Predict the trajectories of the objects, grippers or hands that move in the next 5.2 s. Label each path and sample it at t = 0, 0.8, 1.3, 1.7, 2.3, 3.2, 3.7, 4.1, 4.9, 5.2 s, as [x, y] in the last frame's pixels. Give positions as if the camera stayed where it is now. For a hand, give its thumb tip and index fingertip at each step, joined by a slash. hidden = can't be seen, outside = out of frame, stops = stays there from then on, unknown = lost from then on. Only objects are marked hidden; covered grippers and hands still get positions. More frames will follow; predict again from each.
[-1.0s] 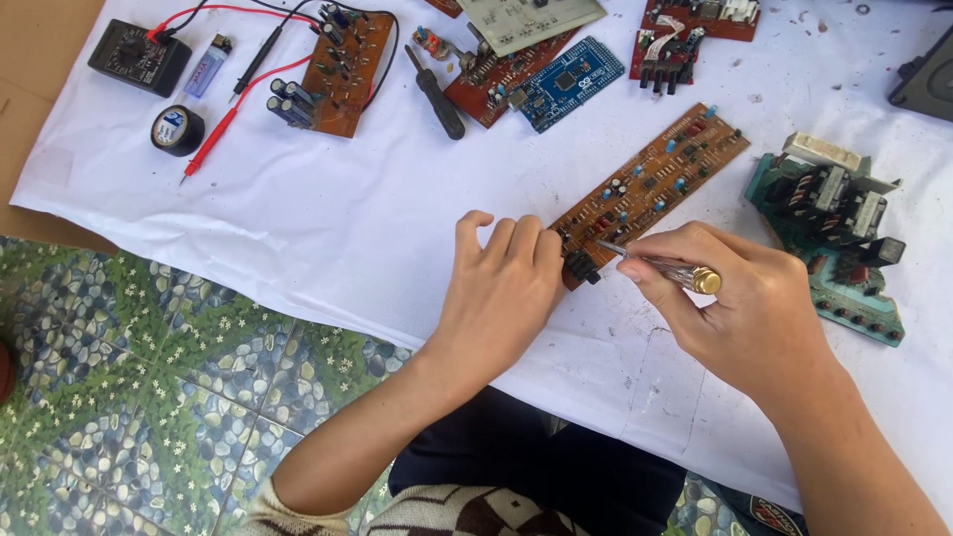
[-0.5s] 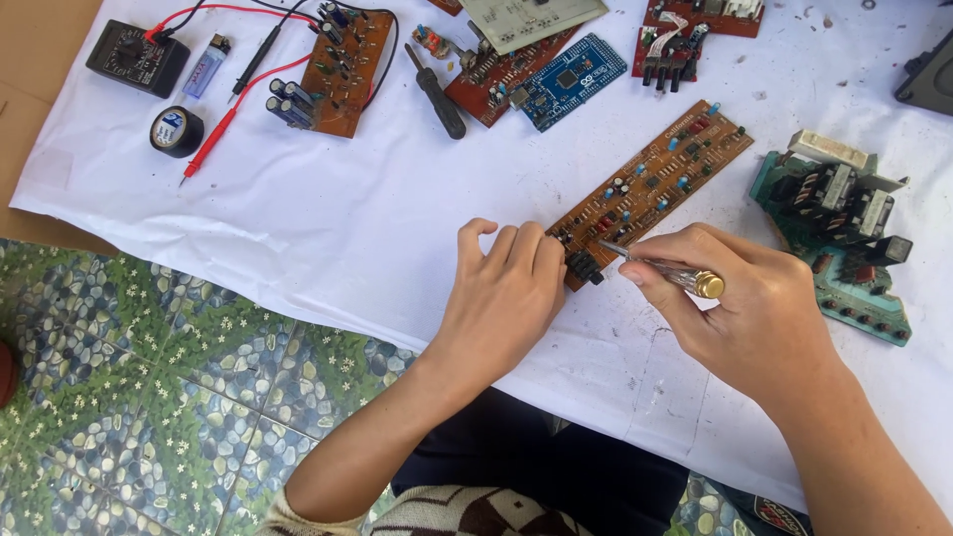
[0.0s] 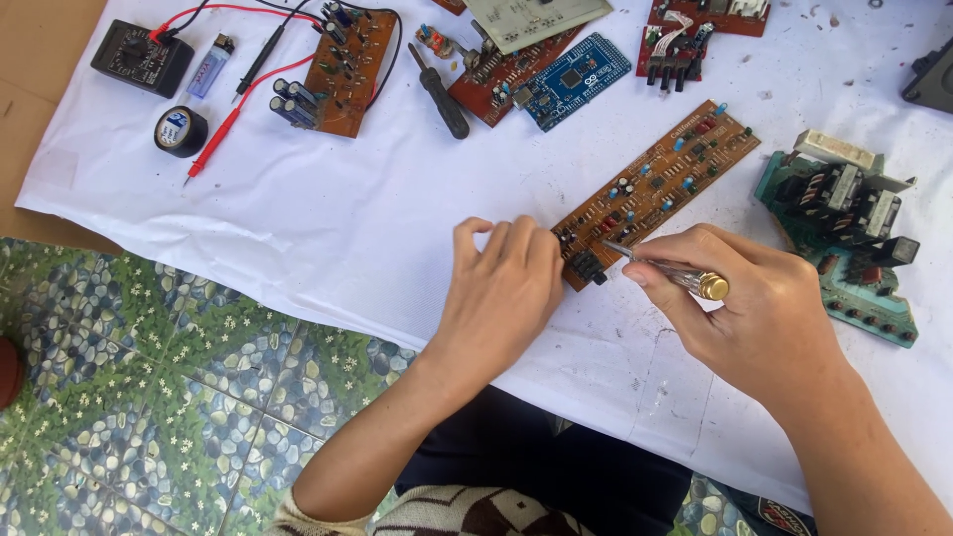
long orange-brown circuit board: [654, 186] [659, 198] [659, 198] [659, 198] [659, 198] [631, 184] [652, 203] [891, 41] [883, 130] [881, 134]
clear tester screwdriver with brass cap: [667, 268] [674, 267] [679, 271] [694, 264] outside [802, 120] [767, 145] outside outside outside
left hand: [546, 244]/[542, 269] [561, 294]/[544, 310] [724, 177]/[681, 157] unknown
right hand: [634, 272]/[643, 259] [641, 281]/[646, 260] [653, 276]/[653, 265] [671, 268]/[663, 265] outside [683, 252]/[762, 132] [687, 256]/[737, 175] [877, 167]/outside [926, 215]/outside outside

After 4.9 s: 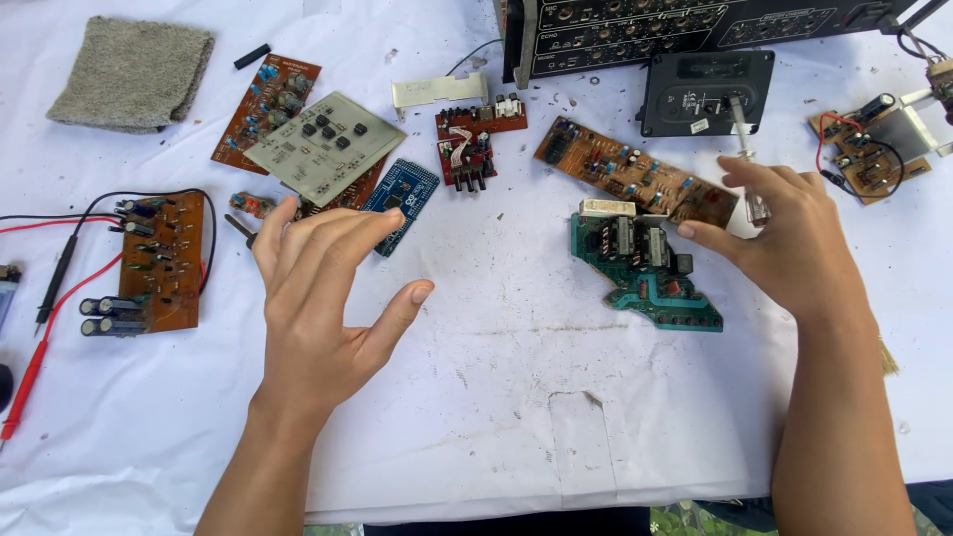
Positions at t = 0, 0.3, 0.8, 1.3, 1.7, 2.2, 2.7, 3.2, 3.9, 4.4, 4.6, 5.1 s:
clear tester screwdriver with brass cap: [748, 164] [803, 130] [689, 158] [692, 171] [706, 160] [748, 147] [735, 152] [736, 161] [717, 167] [700, 167] [697, 165] [689, 164]
pale grey-green circuit board: [323, 146] [323, 146] [323, 146] [324, 150] [336, 147] [484, 256] [510, 257] stops
dark red circuit board with knob shafts: [354, 191] [354, 191] [354, 191] [354, 191] [354, 191] [354, 191] [354, 191] [354, 191] [354, 191] [337, 199] [337, 202] [320, 210]
left hand: [427, 278]/[397, 226] [365, 225]/[346, 190] [226, 201]/[204, 162] [325, 197]/[229, 118] [315, 179]/[313, 145] [443, 263]/[462, 266] [519, 326]/[509, 308] [385, 257]/[311, 179] [397, 263]/[317, 178] [366, 253]/[310, 178] [374, 257]/[308, 173] [343, 269]/[293, 181]
right hand: [686, 233]/[720, 163] [731, 180]/[767, 129] [640, 250]/[670, 158] [642, 245]/[670, 168] [653, 236]/[682, 161] [696, 222]/[715, 149] [694, 216]/[703, 151] [701, 219]/[704, 152] [693, 214]/[690, 156] [696, 218]/[679, 165] [694, 218]/[676, 168] [686, 216]/[673, 169]

